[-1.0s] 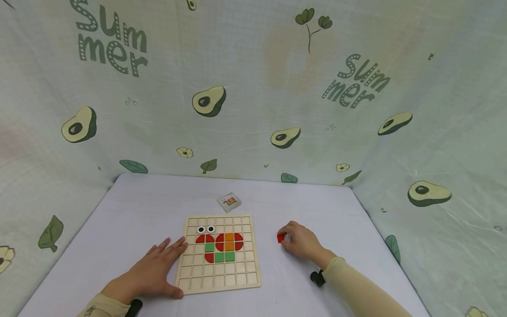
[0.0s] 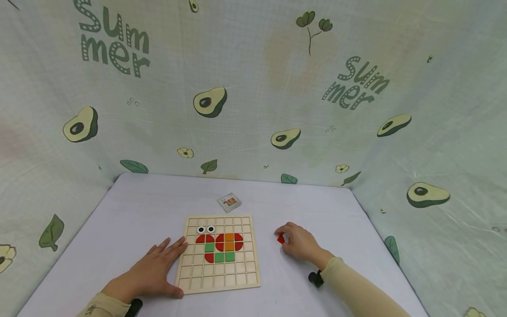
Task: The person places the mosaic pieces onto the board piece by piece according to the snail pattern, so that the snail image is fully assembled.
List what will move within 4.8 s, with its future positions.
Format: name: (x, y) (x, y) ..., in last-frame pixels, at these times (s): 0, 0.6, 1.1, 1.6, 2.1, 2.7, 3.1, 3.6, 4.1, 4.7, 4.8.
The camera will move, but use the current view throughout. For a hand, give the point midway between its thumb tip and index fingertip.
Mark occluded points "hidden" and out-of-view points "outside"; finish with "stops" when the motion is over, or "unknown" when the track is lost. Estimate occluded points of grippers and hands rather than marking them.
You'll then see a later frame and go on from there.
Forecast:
red quarter-circle mosaic piece: (281, 239) (280, 239) (280, 240) (279, 240) (279, 240) (280, 240) (279, 240) (278, 241) (271, 242) (249, 249) (246, 250)
right hand: (283, 243) (281, 245) (281, 245) (280, 243) (280, 246) (280, 245) (279, 246) (278, 247) (271, 247) (246, 255) (243, 256)

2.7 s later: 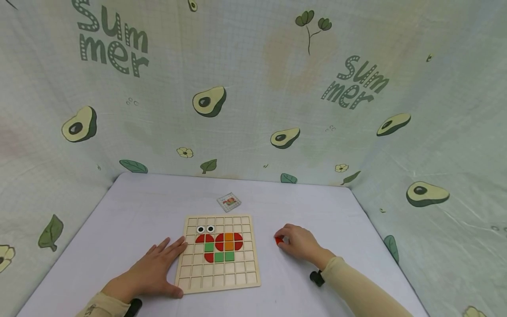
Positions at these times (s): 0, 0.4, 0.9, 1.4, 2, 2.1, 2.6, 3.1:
red quarter-circle mosaic piece: (280, 240) (279, 240) (278, 240) (271, 241) (248, 249) (245, 250) (239, 254) (239, 256)
right hand: (279, 245) (279, 245) (278, 246) (271, 247) (246, 255) (243, 256) (237, 259) (240, 260)

